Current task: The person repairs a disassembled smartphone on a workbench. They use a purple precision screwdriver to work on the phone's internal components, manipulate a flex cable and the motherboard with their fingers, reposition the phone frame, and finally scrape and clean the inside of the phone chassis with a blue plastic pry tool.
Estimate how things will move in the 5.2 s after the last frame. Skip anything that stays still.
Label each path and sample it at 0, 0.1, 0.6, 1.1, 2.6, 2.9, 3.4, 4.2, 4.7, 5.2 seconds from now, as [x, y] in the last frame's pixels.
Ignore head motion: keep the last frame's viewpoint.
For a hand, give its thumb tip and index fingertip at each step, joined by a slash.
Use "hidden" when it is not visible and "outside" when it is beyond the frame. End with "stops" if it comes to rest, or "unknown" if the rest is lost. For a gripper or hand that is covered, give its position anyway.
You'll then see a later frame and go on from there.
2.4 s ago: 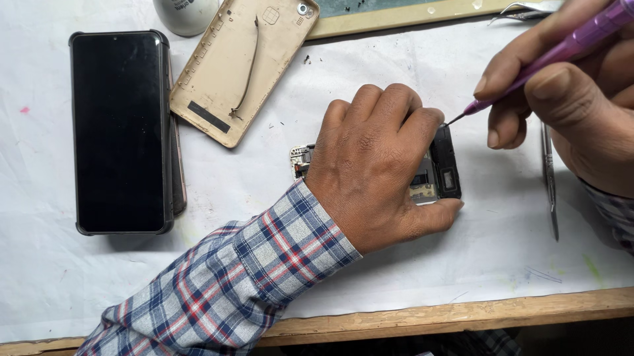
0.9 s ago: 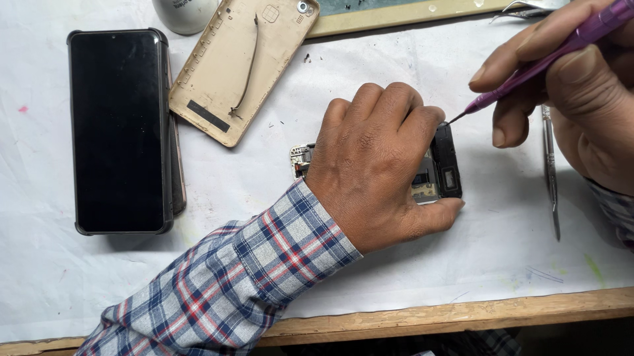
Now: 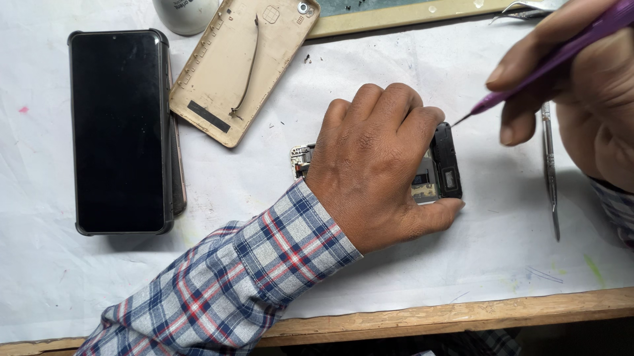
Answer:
purple precision screwdriver: [555, 59] [559, 65] [518, 75] [467, 104] [448, 120] [470, 119] [472, 111] [413, 130] stops
black plastic speaker module: [447, 161] [447, 161] [429, 158] [408, 158] [399, 161] [423, 162] [429, 125] stops
black flex ribbon cable: [252, 66] [252, 66] [252, 66] [252, 66] [252, 66] [252, 66] [305, 95] [401, 146] [389, 148] [403, 143]
open phone chassis with green circuit board: [421, 176] [421, 176] [410, 174] [392, 169] [352, 206] stops
left hand: [452, 205]/[428, 124] [452, 204]/[429, 123] [435, 205]/[408, 120] [403, 201]/[375, 132] [285, 163]/[257, 137] [239, 118]/[200, 94] [286, 115]/[276, 116] [363, 168]/[370, 160] [349, 126]/[357, 128] [369, 164]/[360, 148]
right hand: [605, 58]/[540, 47] [623, 52]/[555, 30] [559, 55]/[527, 62] [434, 135]/[452, 96] [441, 119]/[429, 108] [459, 118]/[451, 107] [478, 118]/[481, 100] [427, 176]/[417, 138] [424, 169]/[419, 146] [422, 170]/[420, 156]

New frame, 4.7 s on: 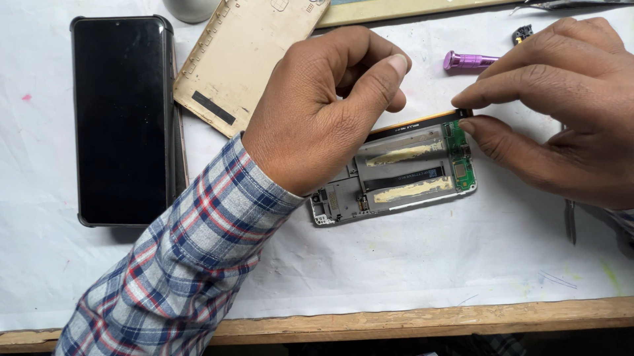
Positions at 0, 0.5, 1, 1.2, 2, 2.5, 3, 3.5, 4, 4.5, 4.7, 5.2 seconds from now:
black flex ribbon cable: [416, 125] [431, 119] [435, 127] [433, 125] [417, 124] [431, 132] [421, 129] [416, 136] [422, 124] [422, 129] stops
left hand: [403, 64]/[405, 73] [423, 115]/[406, 101] [413, 130]/[415, 98] [405, 126]/[408, 92] [424, 143]/[433, 127] [416, 147]/[426, 144] [401, 150]/[431, 115] [417, 161]/[423, 140] [426, 139]/[429, 116] [427, 144]/[426, 122] [424, 144]/[424, 123] [421, 98]/[414, 109]
right hand: [473, 134]/[471, 104] [471, 135]/[470, 117] [472, 142]/[470, 124] [474, 145]/[468, 105] [478, 146]/[472, 111] [487, 166]/[472, 143] [472, 160]/[467, 136] [466, 172]/[461, 138] [485, 154]/[485, 111] [482, 154]/[482, 121] [478, 154]/[476, 125] [473, 156]/[472, 127]

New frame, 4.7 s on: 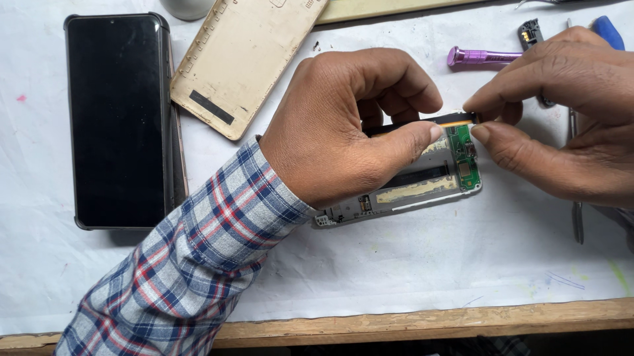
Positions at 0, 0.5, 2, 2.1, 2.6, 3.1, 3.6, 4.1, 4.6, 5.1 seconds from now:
black flex ribbon cable: [424, 121] [422, 125] [449, 123] [441, 125] [435, 128] [439, 124] [434, 126] [426, 129] [431, 129] [413, 156]
left hand: [429, 129]/[429, 107] [427, 75]/[418, 91] [422, 128]/[413, 114] [412, 127]/[415, 109] [410, 127]/[416, 98] [406, 124]/[415, 96] [433, 104]/[412, 116] [416, 97]/[395, 120] [420, 125]/[418, 98] [425, 134]/[429, 121]
right hand: [484, 141]/[482, 111] [479, 144]/[478, 113] [484, 135]/[484, 121] [486, 133]/[482, 115] [489, 139]/[484, 100] [488, 135]/[486, 107] [483, 140]/[483, 112] [484, 141]/[484, 114] [466, 170]/[469, 139] [470, 170]/[470, 117]

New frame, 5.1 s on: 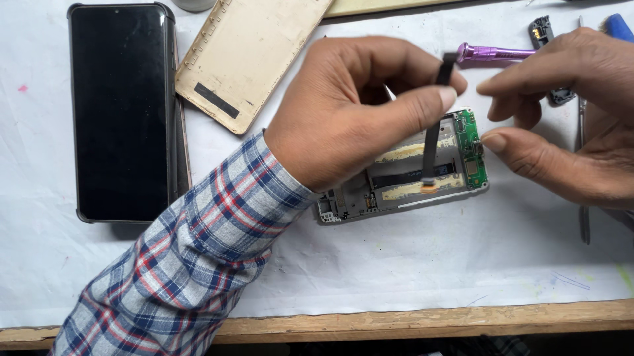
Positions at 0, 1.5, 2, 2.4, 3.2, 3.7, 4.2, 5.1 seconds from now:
black flex ribbon cable: [434, 129] [435, 138] [421, 128] [424, 130] [409, 121] [410, 110] hidden hidden
left hand: [449, 102]/[452, 90] [433, 0]/[421, 54] [428, 17]/[410, 67] [431, 56]/[420, 66] [422, 130]/[414, 104] [417, 114]/[408, 97] [420, 103]/[407, 101] [446, 78]/[433, 60]
right hand: [491, 147]/[492, 90] [499, 143]/[502, 106] [486, 134]/[491, 101] [483, 135]/[483, 104] [464, 128]/[460, 99] [471, 121]/[466, 83] [512, 66]/[507, 40] [481, 101]/[484, 73]

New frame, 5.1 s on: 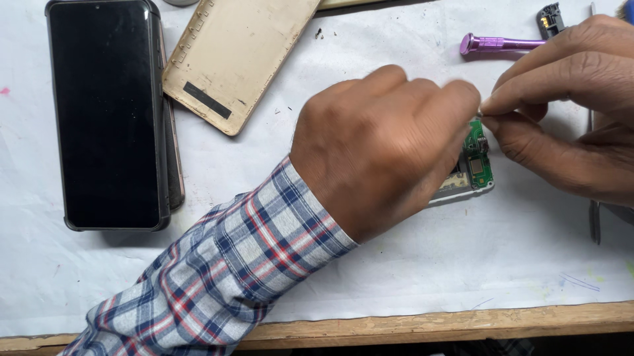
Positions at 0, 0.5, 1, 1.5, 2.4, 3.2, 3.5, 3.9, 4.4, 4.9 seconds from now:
black flex ribbon cable: hidden [457, 151] [437, 132] [405, 147] [454, 111] [469, 99] [453, 138] [437, 146] [436, 140] [407, 145]
left hand: [467, 121]/[455, 106] [441, 150]/[440, 143] [423, 137]/[425, 124] [439, 145]/[440, 134] [443, 141]/[440, 88] [456, 120]/[474, 91] [436, 150]/[440, 116] [423, 164]/[430, 144] [428, 150]/[422, 137] [444, 146]/[433, 140]
right hand: [494, 126]/[498, 102] [499, 131]/[491, 113] [482, 138]/[465, 119] [476, 153]/[470, 128] [498, 135]/[506, 107] [491, 162]/[502, 113] [482, 152]/[487, 102] [468, 154]/[464, 124] [463, 153]/[461, 126] [467, 155]/[471, 121]

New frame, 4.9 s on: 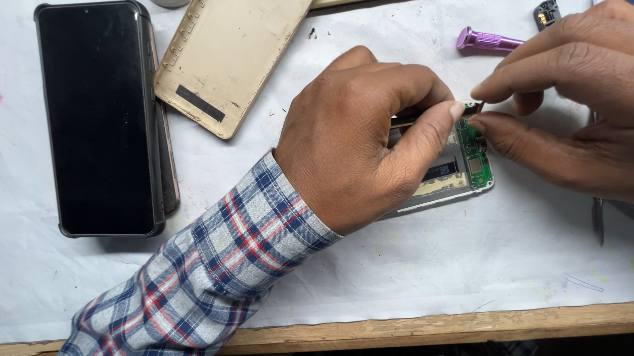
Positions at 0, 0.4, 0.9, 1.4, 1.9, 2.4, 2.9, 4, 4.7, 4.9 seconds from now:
black flex ribbon cable: [411, 119] [426, 119] [439, 114] [443, 110] [442, 108] [448, 104] [452, 105] hidden [449, 82] [497, 101]
left hand: [455, 112]/[442, 108] [443, 128]/[439, 110] [437, 123]/[427, 110] [426, 121]/[417, 110] [427, 118]/[418, 101] [427, 123]/[421, 114] [424, 121]/[420, 108] [448, 86]/[432, 71] [443, 67]/outside [479, 107]/[455, 100]
right hand: [480, 131]/[485, 91] [480, 132]/[475, 98] [510, 100]/[486, 72] [505, 106]/[481, 87] [492, 120]/[469, 101] [494, 123]/[471, 98] [495, 118]/[475, 97] [492, 105]/[484, 71] [510, 135]/[512, 103] [507, 120]/[514, 90]

